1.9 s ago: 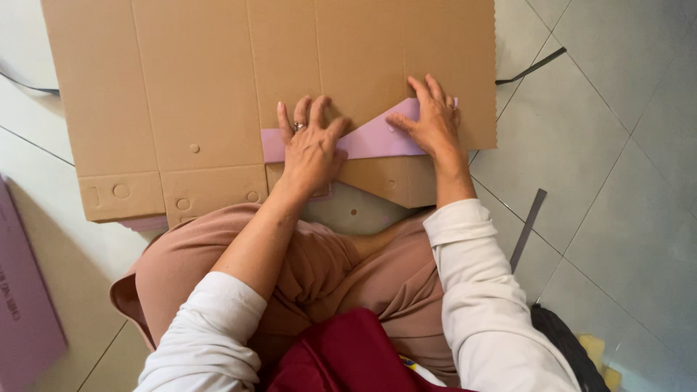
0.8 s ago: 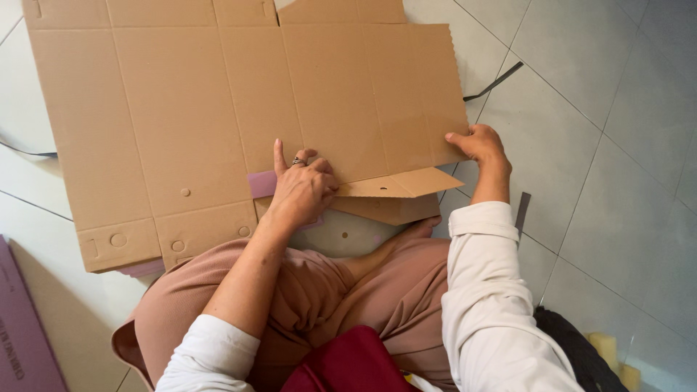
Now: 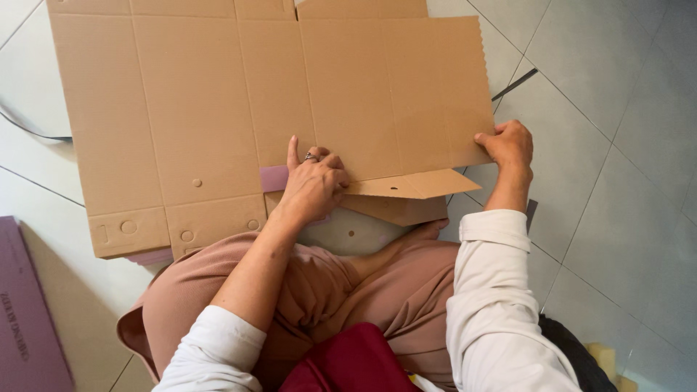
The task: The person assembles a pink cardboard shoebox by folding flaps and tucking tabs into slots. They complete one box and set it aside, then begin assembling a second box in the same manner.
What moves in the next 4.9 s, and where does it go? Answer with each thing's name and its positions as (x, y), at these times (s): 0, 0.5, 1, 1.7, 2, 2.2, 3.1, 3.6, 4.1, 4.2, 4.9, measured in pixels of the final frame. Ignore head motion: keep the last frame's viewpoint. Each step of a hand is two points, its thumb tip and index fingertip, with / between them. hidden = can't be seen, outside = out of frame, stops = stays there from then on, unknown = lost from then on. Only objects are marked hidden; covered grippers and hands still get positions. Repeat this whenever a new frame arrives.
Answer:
pink and brown cardboard shoebox blank: (278, 98) (280, 95) (282, 96) (281, 100) (283, 102) (284, 100) (299, 55) (373, 59) (367, 90) (371, 89) (375, 86)
left hand: (336, 192)/(342, 188) (334, 190)/(343, 187) (332, 186)/(344, 186) (355, 181)/(386, 159) (348, 187)/(365, 154) (300, 176)/(303, 161) (321, 147)/(311, 98) (289, 191)/(307, 142) (315, 146)/(302, 144) (313, 141)/(295, 125) (298, 151)/(277, 129)
right hand: (476, 137)/(497, 132) (491, 135)/(518, 128) (480, 136)/(488, 132) (462, 146)/(470, 114) (509, 129)/(528, 113) (466, 129)/(495, 86) (363, 117)/(369, 110) (409, 135)/(407, 127) (360, 166)/(360, 152) (359, 156)/(367, 153) (348, 145)/(369, 116)

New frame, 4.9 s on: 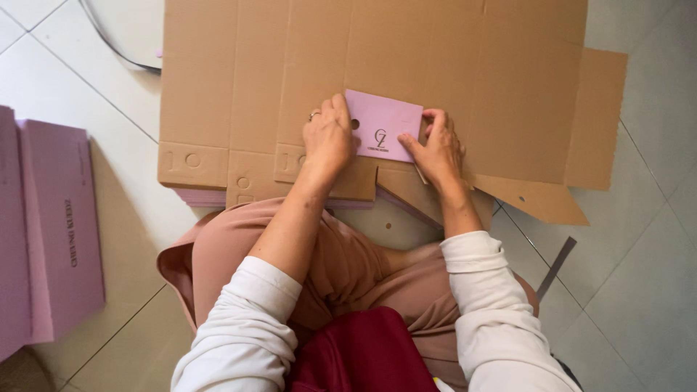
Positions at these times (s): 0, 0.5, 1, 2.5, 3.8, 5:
pink and brown cardboard shoebox blank: (446, 87) (443, 52) (469, 69) (387, 42) (407, 53) (417, 83)
left hand: (353, 133)/(340, 107) (372, 157)/(392, 91) (376, 123)/(370, 107) (414, 148)/(407, 149) (308, 116)/(322, 99) (373, 162)/(350, 152)
right hand: (402, 139)/(429, 115) (498, 93)/(485, 86) (548, 100)/(527, 92) (421, 161)/(433, 106) (469, 170)/(460, 157) (409, 176)/(413, 179)

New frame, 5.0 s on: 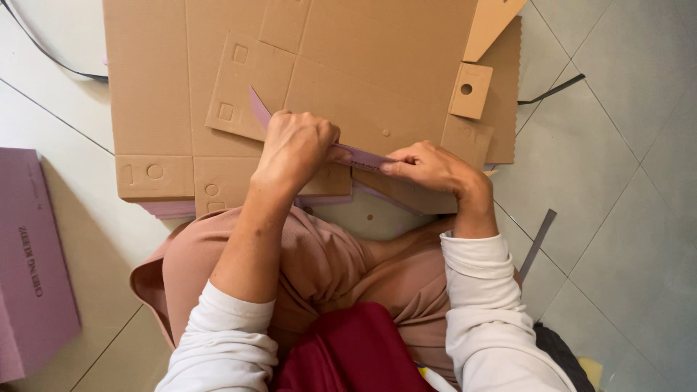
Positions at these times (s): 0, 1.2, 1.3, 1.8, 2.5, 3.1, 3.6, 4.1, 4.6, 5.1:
pink and brown cardboard shoebox blank: (387, 71) (384, 61) (385, 63) (387, 61) (387, 62) (390, 63) (370, 41) (349, 33) (339, 20) (429, 49)
left hand: (349, 157)/(325, 148) (310, 142)/(294, 93) (310, 142)/(310, 107) (268, 95)/(211, 66) (307, 109)/(296, 97) (313, 135)/(310, 92) (270, 110)/(282, 87) (345, 152)/(335, 133) (322, 142)/(317, 123) (344, 125)/(329, 115)
right hand: (388, 168)/(393, 170) (375, 164)/(390, 162) (373, 165)/(390, 163) (375, 167)/(395, 162) (375, 167)/(393, 163) (351, 165)/(358, 157) (402, 153)/(401, 145) (438, 145)/(423, 116) (405, 127)/(401, 101) (409, 131)/(425, 126)

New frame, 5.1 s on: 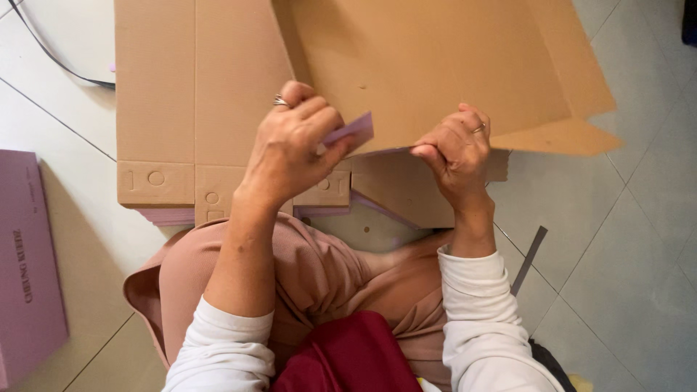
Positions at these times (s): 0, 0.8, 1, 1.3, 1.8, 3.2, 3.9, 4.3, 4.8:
pink and brown cardboard shoebox blank: (430, 71) (425, 81) (430, 89) (443, 96) (446, 98) (430, 97) stops
left hand: (347, 139)/(332, 129) (334, 155)/(350, 146) (337, 154)/(351, 148) (360, 164)/(372, 159) (368, 152)/(374, 153) (363, 157)/(362, 154) (371, 156)/(373, 151) (366, 161)/(372, 148) (367, 155)/(376, 142)
right hand: (408, 147)/(423, 143) (372, 152)/(385, 144) (380, 151)/(410, 161) (379, 160)/(380, 174) (414, 150)/(403, 155) (377, 168)/(376, 180) (376, 163)/(377, 172) (372, 162)/(371, 166) (372, 158)/(372, 168)

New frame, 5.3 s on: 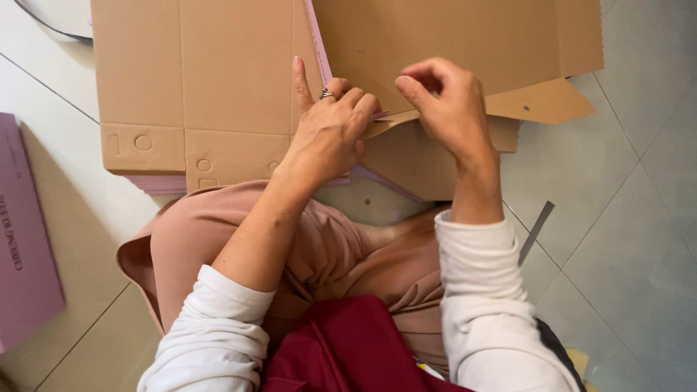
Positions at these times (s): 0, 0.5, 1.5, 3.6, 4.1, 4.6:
pink and brown cardboard shoebox blank: (436, 46) (434, 47) (435, 50) (428, 76) stops
left hand: (353, 133)/(370, 110) (354, 120)/(364, 119) (349, 110)/(359, 115) (474, 278)/(475, 276) (483, 273)/(487, 276) (440, 297)/(442, 295)
right hand: (401, 87)/(407, 90) (373, 128)/(364, 128) (363, 119)/(370, 121) (643, 2)/outside unknown

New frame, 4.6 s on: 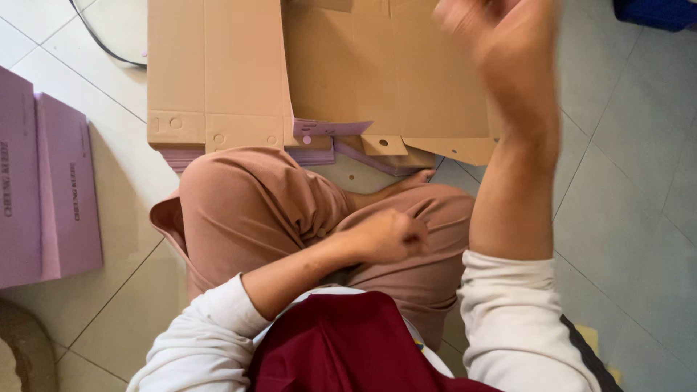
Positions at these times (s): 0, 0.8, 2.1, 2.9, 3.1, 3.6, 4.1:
pink and brown cardboard shoebox blank: (381, 71) (396, 47) (400, 48) (390, 51) (390, 55) (282, 76) (344, 59)
left hand: (418, 247)/(421, 247) (321, 94)/(324, 100) (333, 125)/(350, 112) (345, 112)/(347, 113) (353, 114)/(357, 108) (337, 122)/(339, 110) (360, 114)/(363, 110)

